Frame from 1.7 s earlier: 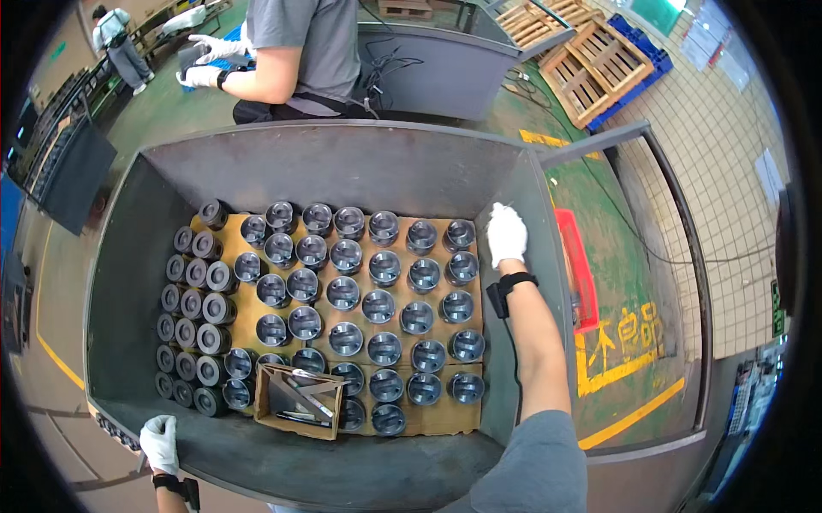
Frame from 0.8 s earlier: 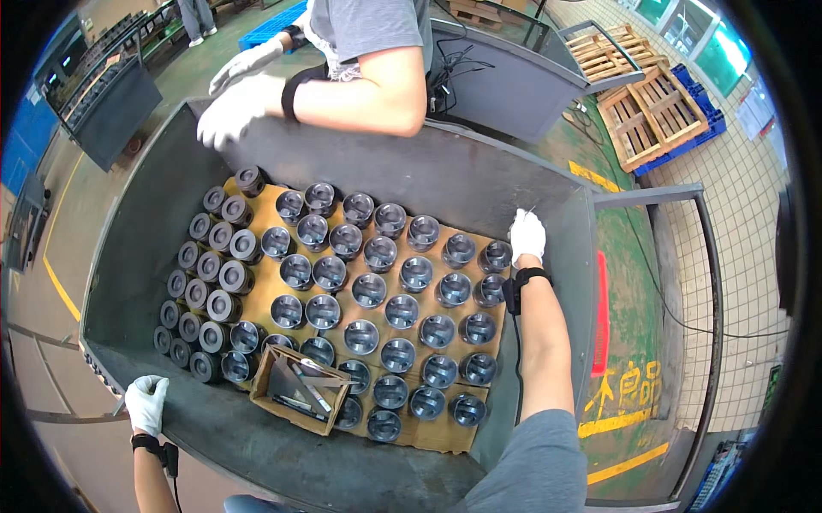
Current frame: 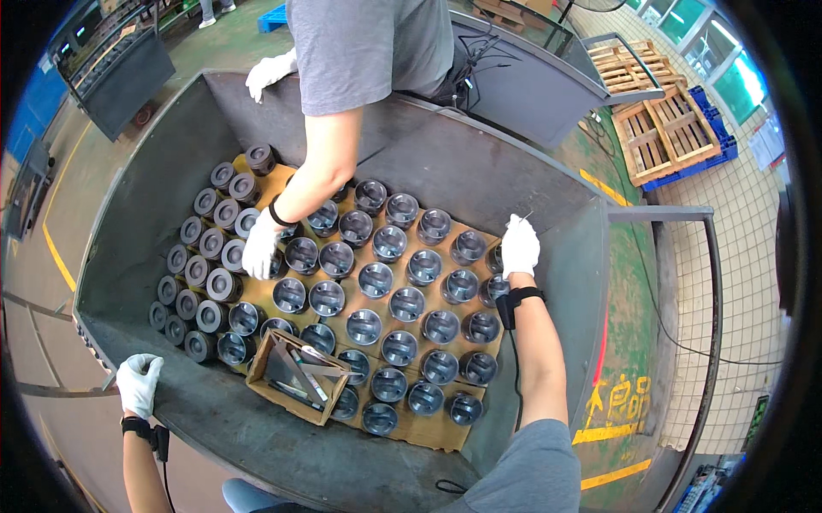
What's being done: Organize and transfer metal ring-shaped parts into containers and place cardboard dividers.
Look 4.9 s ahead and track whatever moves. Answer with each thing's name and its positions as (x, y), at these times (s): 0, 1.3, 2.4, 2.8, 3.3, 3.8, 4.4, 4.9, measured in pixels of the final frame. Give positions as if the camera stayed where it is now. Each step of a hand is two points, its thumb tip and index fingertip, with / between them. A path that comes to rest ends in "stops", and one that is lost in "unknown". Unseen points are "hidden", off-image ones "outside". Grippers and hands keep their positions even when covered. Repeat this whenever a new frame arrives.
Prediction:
thin metal pick: (525, 218) (514, 276) (473, 351) (490, 345) (489, 354) (470, 349) (498, 373) (466, 386)
right hand: (512, 217)/(512, 227) (493, 274)/(492, 284) (470, 348)/(464, 355) (471, 343)/(465, 347) (471, 349)/(463, 352) (455, 351)/(456, 350) (478, 370)/(474, 374) (450, 387)/(447, 384)

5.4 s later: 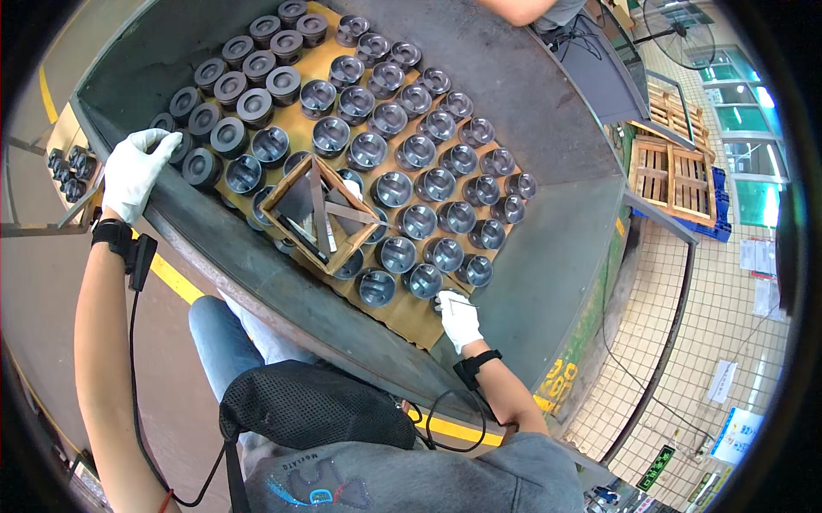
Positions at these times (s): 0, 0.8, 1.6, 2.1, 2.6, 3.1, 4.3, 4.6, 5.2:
thin metal pick: (457, 300) (413, 318) (463, 300) (449, 267) (475, 245) (463, 216) (521, 161) (481, 165) (520, 168)
left hand: (177, 138)/(168, 142) (178, 140)/(166, 142) (174, 144)/(163, 145) (175, 142)/(162, 144) (177, 139)/(167, 143) (180, 137)/(168, 140) (172, 148)/(162, 154) (172, 146)/(163, 152) (165, 156)/(157, 163)
right hand: (444, 298)/(438, 297) (403, 317)/(400, 308) (440, 295)/(434, 291) (426, 264)/(421, 257) (458, 236)/(452, 243) (446, 209)/(441, 213) (501, 152)/(490, 159) (466, 159)/(458, 166) (508, 166)/(503, 168)

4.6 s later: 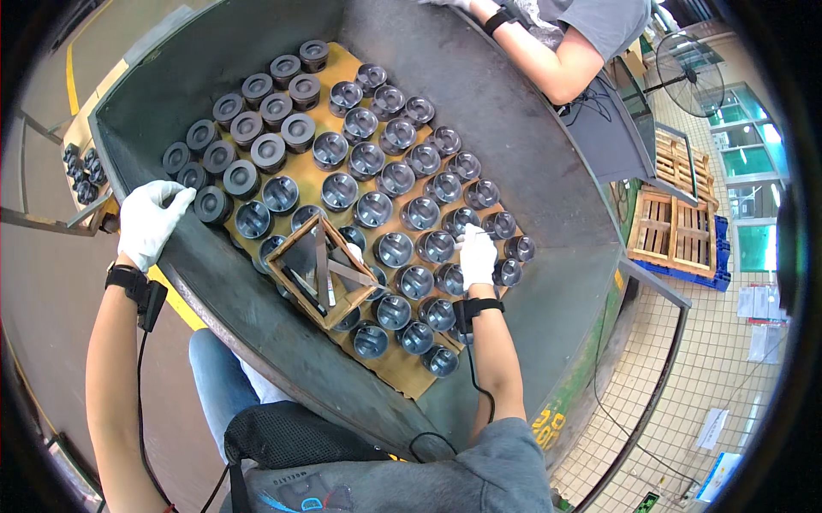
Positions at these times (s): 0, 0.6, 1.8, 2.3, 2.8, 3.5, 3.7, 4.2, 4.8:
small cardboard box of tools: (321, 271) (321, 271) (321, 271) (321, 271) (321, 271) (385, 294) (439, 304) (461, 318) (456, 326)
thin metal pick: (483, 232) (521, 237) (538, 198) (533, 173) (425, 222) hidden hidden hidden hidden
left hand: (188, 196)/(179, 198) (181, 201)/(173, 205) (180, 199)/(171, 205) (175, 206)/(165, 212) (180, 205)/(171, 207) (188, 188)/(179, 188) (179, 190)/(164, 179) (211, 359)/(241, 337) (155, 464)/(159, 456)
right hand: (469, 227)/(461, 232) (510, 235)/(505, 235) (527, 193)/(519, 197) (523, 169)/(522, 174) (416, 223)/(422, 231) (415, 301)/(413, 304) (461, 317)/(457, 317) (469, 343)/(467, 345) (385, 342)/(386, 336)

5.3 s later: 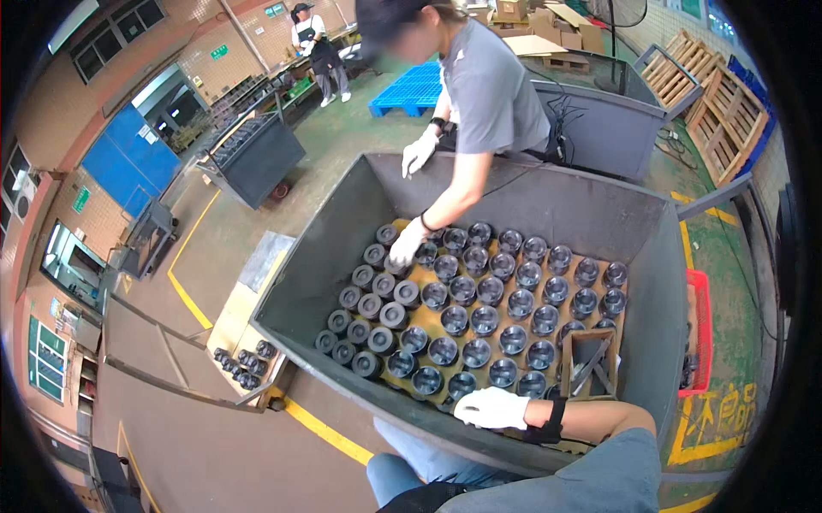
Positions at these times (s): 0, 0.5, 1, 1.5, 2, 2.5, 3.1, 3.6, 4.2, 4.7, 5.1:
thin metal pick: hidden hidden (566, 207) (543, 201) (563, 217) (550, 234) (561, 256) (550, 274) (538, 308) (552, 331) (521, 349)
left hand: outside (386, 434)/(372, 388) (366, 373)/(359, 376) (365, 373)/(359, 377) (365, 373)/(358, 376) (367, 371)/(360, 373) (367, 370)/(359, 373) (367, 368)/(359, 370) (367, 365)/(359, 367) (372, 361)/(363, 362) (372, 360)/(363, 362)
right hand: (459, 415)/(460, 417) (562, 239)/(572, 228) (557, 210)/(563, 215) (534, 202)/(541, 209) (553, 220)/(554, 227) (537, 240)/(544, 244) (548, 261)/(545, 268) (535, 280)/(537, 286) (523, 315)/(522, 316) (537, 333)/(537, 339) (509, 354)/(510, 358)

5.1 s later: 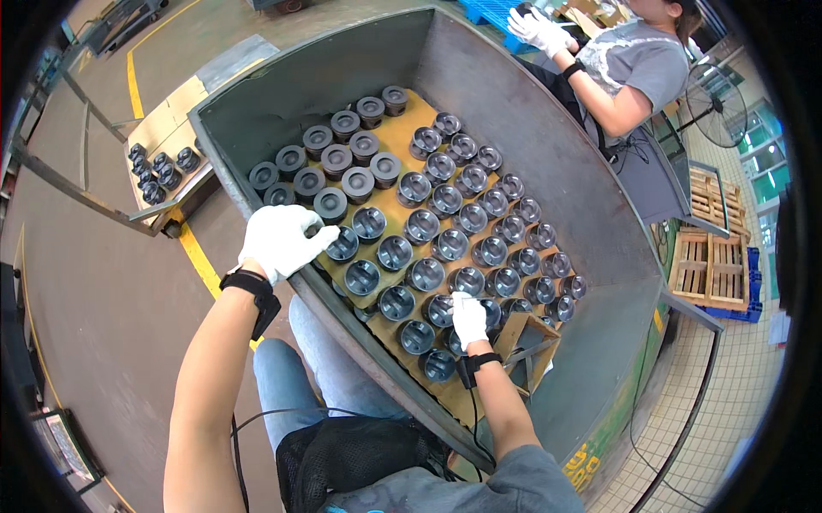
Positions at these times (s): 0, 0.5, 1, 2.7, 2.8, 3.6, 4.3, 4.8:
thin metal pick: (470, 299) (467, 323) (443, 337) (436, 321) (434, 322) (472, 291) (445, 275) (484, 261)
right hand: (456, 297)/(454, 301) (452, 320)/(451, 323) (428, 339)/(423, 332) (423, 322)/(419, 320) (420, 323)/(416, 320) (455, 292)/(451, 291) (433, 274)/(429, 267) (464, 263)/(463, 258)

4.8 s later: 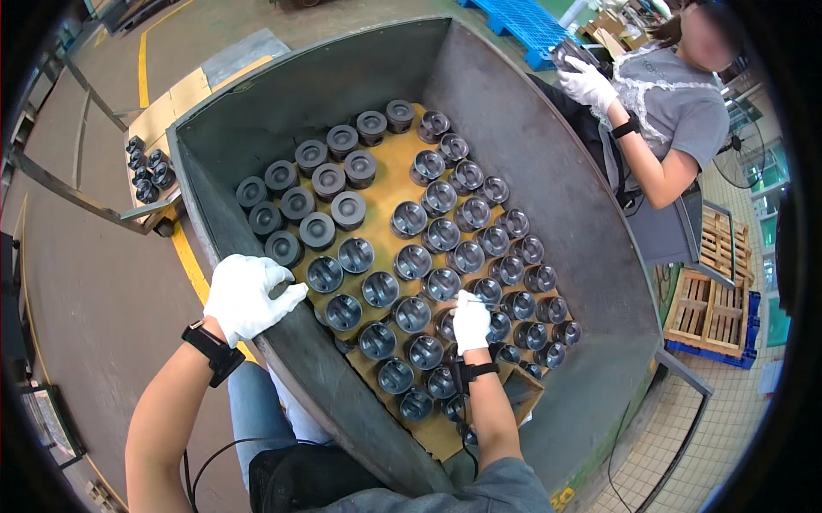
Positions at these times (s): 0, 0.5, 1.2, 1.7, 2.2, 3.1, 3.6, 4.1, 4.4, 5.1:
thin metal pick: (479, 303) (486, 271) (520, 245) (560, 235) (545, 232) (561, 226) (559, 209) hidden hidden hidden
right hand: (457, 302)/(457, 296) (465, 269)/(463, 271) (503, 237)/(499, 244) (547, 228)/(540, 235) (526, 234)/(526, 234) (551, 220)/(542, 227) (550, 201)/(545, 204) (549, 193)/(565, 197) (542, 223)/(546, 230) (535, 207)/(545, 210)

